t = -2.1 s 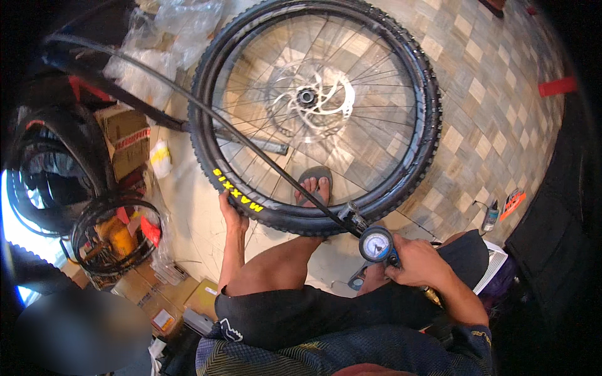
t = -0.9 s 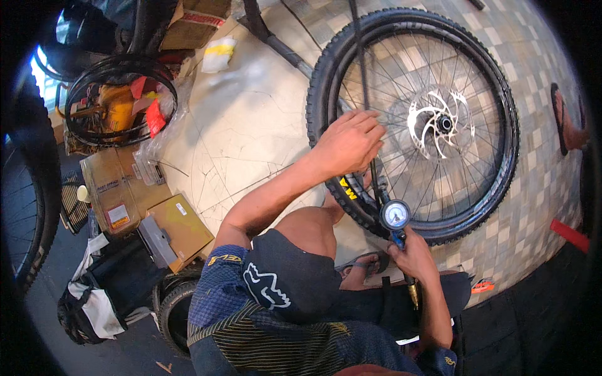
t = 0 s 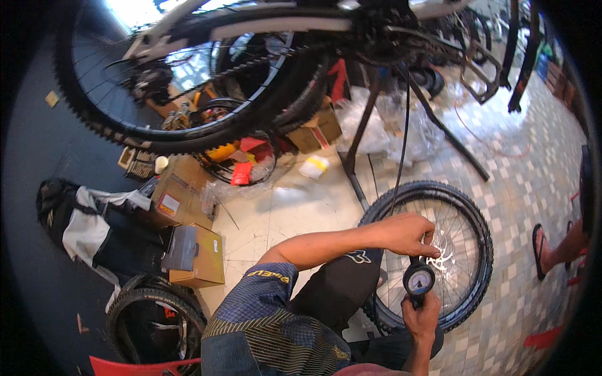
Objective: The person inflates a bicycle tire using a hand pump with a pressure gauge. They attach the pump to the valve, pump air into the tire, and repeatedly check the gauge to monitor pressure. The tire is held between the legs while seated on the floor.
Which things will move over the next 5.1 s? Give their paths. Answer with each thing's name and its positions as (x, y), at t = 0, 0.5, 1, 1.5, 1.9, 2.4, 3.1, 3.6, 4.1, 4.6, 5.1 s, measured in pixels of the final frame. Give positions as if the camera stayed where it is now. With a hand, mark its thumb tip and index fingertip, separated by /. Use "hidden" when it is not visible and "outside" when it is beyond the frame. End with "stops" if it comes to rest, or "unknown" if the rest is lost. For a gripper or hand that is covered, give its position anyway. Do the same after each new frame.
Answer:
blue tire inflator with pressure gauge: (419, 281) (433, 263) (417, 271) (406, 283) (403, 296) (400, 284) (470, 273) hidden hidden hidden (483, 268)
black air hose: (397, 183) (404, 170) (396, 178) (391, 201) (399, 227) (398, 213) (394, 175) (411, 252) (400, 293) (364, 234) (311, 268)
left hand: (435, 254)/(422, 240) (437, 228)/(427, 225) (428, 238)/(408, 233) (425, 250)/(412, 243) (415, 267)/(408, 258) (409, 258)/(404, 247) (407, 289)/(424, 243) (432, 336)/(470, 304) (380, 297)/(405, 291) (364, 245)/(358, 237) (308, 264)/(311, 257)
right hand: (409, 299)/(414, 289) (417, 286)/(420, 279) (414, 295)/(428, 273) (403, 312)/(424, 286) (385, 321)/(391, 305) (382, 310)/(389, 292) (463, 301)/(481, 269) unknown

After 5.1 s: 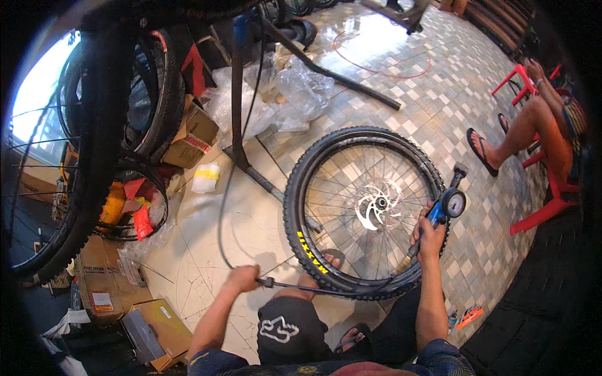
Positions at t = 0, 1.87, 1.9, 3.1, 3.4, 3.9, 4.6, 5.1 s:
bicycle wheel with black Maxxis tire: (373, 207) (375, 210) (376, 210) (377, 222) (377, 224) (381, 221) stops
blue tire inflator with pressure gauge: (449, 204) (362, 260) (363, 260) (362, 263) (354, 271) (388, 250) (407, 243) (441, 237)
black air hose: (263, 281) (319, 291) (319, 291) (325, 308) (326, 308) (333, 299) (328, 308) (276, 272)
left hand: (260, 285)/(257, 275) (295, 215)/(291, 219) (294, 216)/(290, 220) (296, 243)/(280, 233) (327, 253)/(331, 241) (325, 234)/(326, 220) (287, 246)/(299, 249) (261, 234)/(264, 249)
right hand: (424, 218)/(430, 204) (361, 284)/(368, 268) (361, 284)/(368, 267) (364, 287)/(366, 274) (361, 293)/(360, 286) (390, 275)/(370, 270) (399, 273)/(381, 255) (426, 265)/(414, 242)

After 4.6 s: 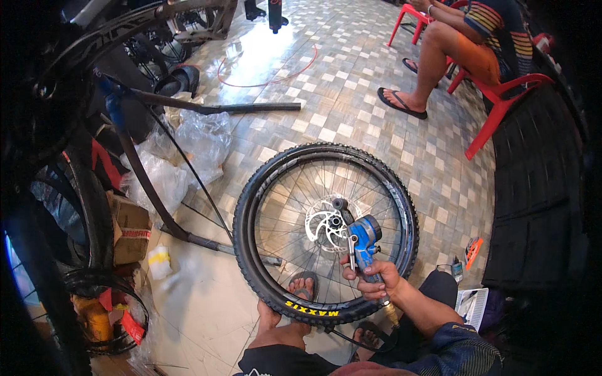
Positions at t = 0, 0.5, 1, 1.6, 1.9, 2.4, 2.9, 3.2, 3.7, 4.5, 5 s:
blue tire inflator with pressure gauge: (363, 239) (394, 216) (365, 248) (352, 278) (347, 288) (341, 285) (342, 285) (341, 286) (337, 294) stops
black air hose: (328, 328) (258, 323) (278, 322) (325, 328) (329, 334) stops
left hand: (262, 289)/(275, 287) (231, 292)/(242, 305) (262, 308)/(245, 287) (305, 294)/(302, 282) (299, 293)/(297, 288) (308, 282)/(309, 272) (317, 279)/(320, 270) (317, 280)/(321, 274) (317, 294)/(318, 278) (308, 319)/(319, 281) (309, 321)/(320, 281)
right hand: (370, 271)/(344, 262) (392, 251)/(369, 234) (381, 268)/(379, 249) (374, 291)/(366, 273) (366, 302)/(359, 289) (358, 301)/(354, 296) (358, 303)/(358, 300) (359, 304)/(358, 301) (358, 305)/(355, 295) (359, 306)/(355, 297) (357, 305)/(357, 300)

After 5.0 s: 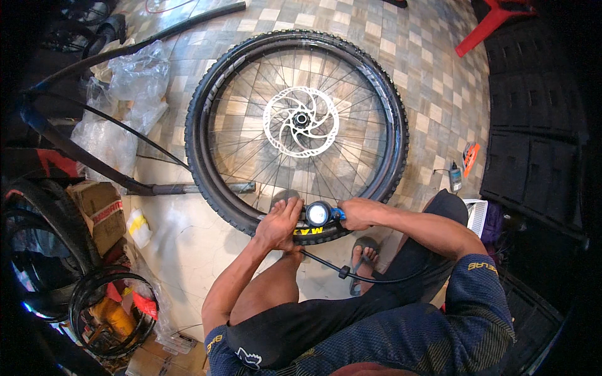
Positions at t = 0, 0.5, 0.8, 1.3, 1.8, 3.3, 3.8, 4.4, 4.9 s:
right hand: (347, 222)/(346, 215) (351, 224)/(348, 221) (351, 223)/(346, 217) (351, 209)/(347, 197) (350, 208)/(346, 199) stops

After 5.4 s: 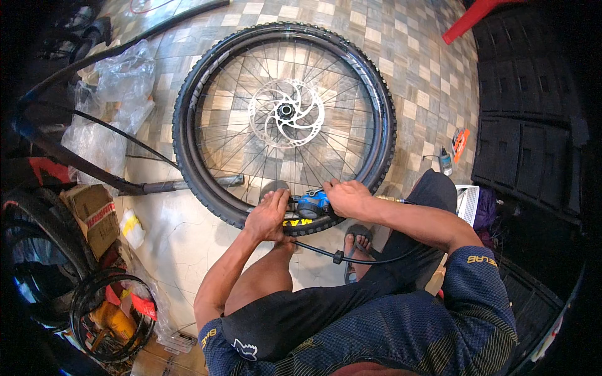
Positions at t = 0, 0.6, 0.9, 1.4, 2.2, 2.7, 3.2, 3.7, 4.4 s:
right hand: (337, 198)/(333, 190) (342, 204)/(336, 193) (343, 205)/(340, 195) (342, 204)/(341, 195) (341, 204)/(339, 198) (340, 205)/(340, 198) (342, 204)/(340, 197) (341, 204)/(340, 199) (342, 206)/(341, 202)

